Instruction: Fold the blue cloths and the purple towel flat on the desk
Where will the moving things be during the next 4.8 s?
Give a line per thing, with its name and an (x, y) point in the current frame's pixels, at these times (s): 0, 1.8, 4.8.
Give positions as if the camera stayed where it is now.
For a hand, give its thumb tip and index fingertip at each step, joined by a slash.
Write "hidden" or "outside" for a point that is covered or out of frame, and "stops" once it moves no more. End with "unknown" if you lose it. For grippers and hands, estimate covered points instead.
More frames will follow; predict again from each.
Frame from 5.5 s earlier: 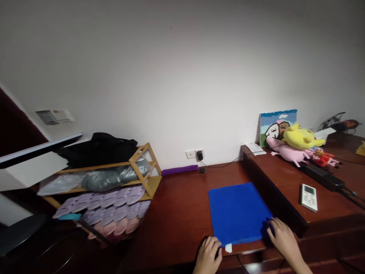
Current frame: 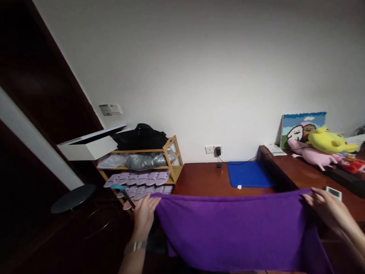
purple towel: (240, 232) (222, 212) (195, 220)
left hand: (151, 194)/(150, 194) (169, 236)/(167, 235) unknown
right hand: (307, 185)/(306, 187) (283, 223)/(283, 221) (184, 192)/(183, 191)

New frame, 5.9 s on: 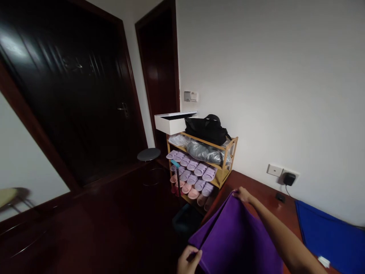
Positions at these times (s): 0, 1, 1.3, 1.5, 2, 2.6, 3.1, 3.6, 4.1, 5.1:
purple towel: (237, 240) outside outside outside outside outside (272, 244) (258, 238) (255, 241) (259, 237)
left hand: (202, 249)/(199, 256) (248, 232)/(238, 229) (255, 238)/(240, 231) (259, 237)/(242, 232) (261, 232)/(242, 223) outside (239, 190)/(235, 190) (240, 231)/(242, 218) unknown
right hand: (230, 194)/(233, 197) outside outside outside outside unknown

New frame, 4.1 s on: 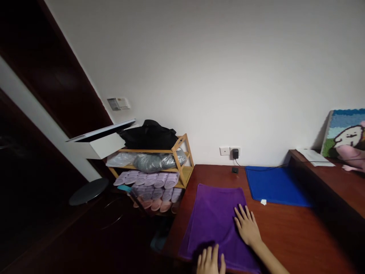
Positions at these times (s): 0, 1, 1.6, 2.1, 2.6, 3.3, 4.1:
right hand: (236, 217)/(235, 206) (237, 197)/(240, 189) (237, 196)/(240, 188) (237, 195)/(240, 188) (236, 193)/(241, 186) (239, 209)/(240, 198) (260, 266)/(257, 264)

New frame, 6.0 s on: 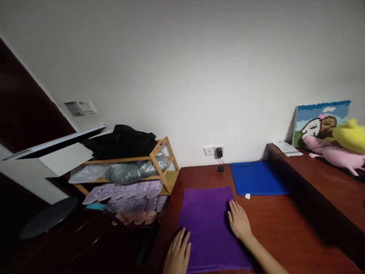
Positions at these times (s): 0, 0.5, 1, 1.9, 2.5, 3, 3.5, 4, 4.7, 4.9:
left hand: (188, 245)/(191, 231) (220, 198)/(219, 190) (196, 200)/(194, 193) (187, 202)/(184, 195) (206, 217)/(201, 207) (212, 230)/(210, 216) (193, 246)/(188, 231) (226, 245)/(224, 228) (183, 260)/(181, 241) (185, 256)/(183, 238)
right hand: (228, 211)/(229, 201) (225, 196)/(230, 188) (225, 195)/(230, 187) (223, 197)/(227, 189) (229, 216)/(232, 205) (233, 238)/(235, 223) (233, 241)/(235, 225) (238, 256)/(236, 237) (232, 238)/(232, 222) (230, 231)/(231, 217)

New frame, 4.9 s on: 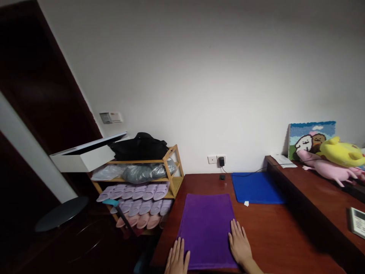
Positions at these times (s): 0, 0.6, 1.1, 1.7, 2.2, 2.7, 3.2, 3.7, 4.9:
left hand: (186, 253)/(185, 237) (201, 229)/(197, 218) (189, 234)/(184, 222) (212, 216)/(208, 207) (193, 220)/(189, 211) (201, 205)/(199, 198) (195, 202)/(191, 196) (196, 196)/(193, 192) (195, 206)/(191, 199)
right hand: (228, 233)/(230, 221) (229, 234)/(230, 223) (226, 215)/(229, 206) (226, 215)/(229, 206) (222, 202)/(224, 195) stops

